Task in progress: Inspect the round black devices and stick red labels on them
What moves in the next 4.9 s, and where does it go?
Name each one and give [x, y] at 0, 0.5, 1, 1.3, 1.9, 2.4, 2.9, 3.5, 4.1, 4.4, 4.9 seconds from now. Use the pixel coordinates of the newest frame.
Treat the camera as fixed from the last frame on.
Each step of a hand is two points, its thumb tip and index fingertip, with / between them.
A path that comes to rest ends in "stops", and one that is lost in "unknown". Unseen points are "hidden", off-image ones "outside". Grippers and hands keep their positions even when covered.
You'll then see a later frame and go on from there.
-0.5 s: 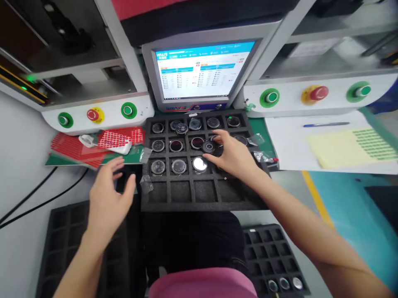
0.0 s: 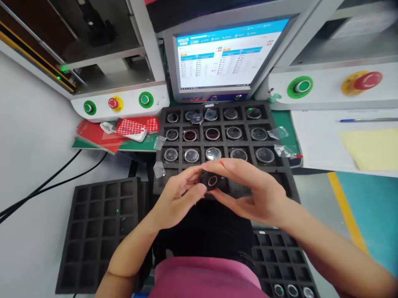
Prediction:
round black smartwatch body: [211, 180] [201, 182] [209, 194] [210, 201] [214, 203] [206, 185] [211, 186] [213, 185] [207, 185] [207, 188] [218, 196]
small red label: [223, 164] [223, 174] [223, 183] [224, 181] [224, 181] [222, 197] [212, 194] [209, 192] [201, 190] [198, 188] [210, 194]
left hand: [208, 182]/[217, 178] [201, 181]/[214, 182] [193, 190]/[218, 182] [196, 200]/[222, 184] [203, 205]/[227, 189] [192, 187]/[211, 169] [208, 201]/[214, 166] [208, 199]/[214, 165] [197, 195]/[209, 166] [195, 190]/[216, 181] [219, 204]/[225, 192]
right hand: [214, 186]/[208, 167] [218, 200]/[219, 204] [221, 184]/[223, 185] [218, 182]/[221, 184] [218, 180]/[222, 183] [220, 200]/[222, 200] [208, 192]/[213, 199] [205, 191]/[211, 200] [210, 189]/[219, 190] [222, 187]/[216, 172] [210, 194]/[201, 190]

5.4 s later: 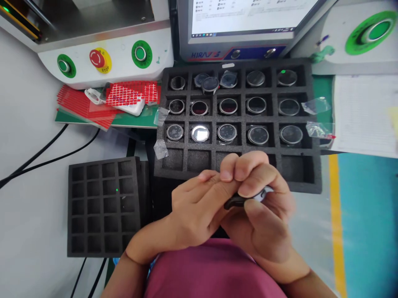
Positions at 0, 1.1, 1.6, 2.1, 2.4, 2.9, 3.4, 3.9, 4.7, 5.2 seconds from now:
round black smartwatch body: [248, 198] [254, 201] [276, 115] [264, 107] [259, 110] stops
round black smartwatch body: [210, 83] [210, 83] [210, 83] [220, 73] [276, 126] [324, 206] [334, 213] hidden [334, 223] [327, 195]
left hand: [231, 198]/[247, 186] [241, 199]/[257, 184] [217, 107]/[222, 93] [225, 85]/[218, 68] [296, 119]/[271, 122] [278, 203]/[332, 189] [296, 214]/[335, 186] [287, 214]/[345, 198] [305, 227]/[346, 197] [304, 203]/[313, 174]
right hand: [240, 192]/[241, 206] [257, 201]/[248, 201] [266, 117]/[265, 117] [258, 106]/[257, 100] [317, 124]/[285, 106] [325, 205]/[303, 173] [360, 228]/[328, 200] unknown

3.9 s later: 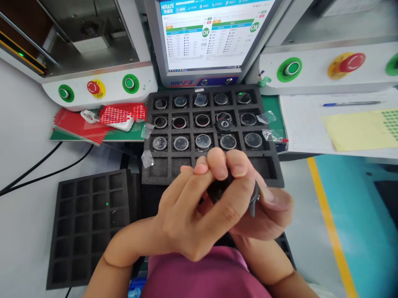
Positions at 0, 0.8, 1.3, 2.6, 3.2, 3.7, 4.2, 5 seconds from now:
round black smartwatch body: [236, 190] [236, 187] [237, 172] [213, 211] [209, 214] [186, 200] [184, 202] [172, 189]
left hand: [220, 189]/[250, 174] [226, 194]/[250, 173] [228, 180]/[238, 163] unknown
right hand: [275, 192]/[245, 178] [268, 188]/[237, 174] [247, 165]/[220, 161] [235, 216]/[205, 204] [229, 228]/[204, 216] [188, 208]/[172, 191] [185, 207]/[174, 193] [175, 187]/[170, 179]

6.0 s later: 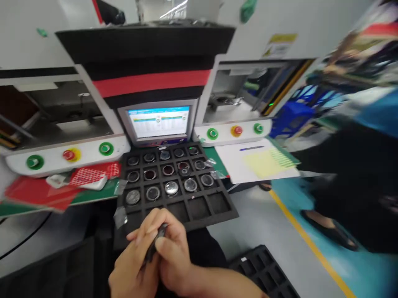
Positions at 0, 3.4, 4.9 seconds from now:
round black smartwatch body: [155, 243] [142, 185] [150, 155]
round black smartwatch with lit display: hidden [189, 142] [168, 156]
left hand: [151, 241]/[155, 232] [136, 186]/[149, 180] [159, 154]/[153, 160]
right hand: [153, 243]/[150, 237] [202, 155]/[201, 150] [175, 162]/[174, 156]

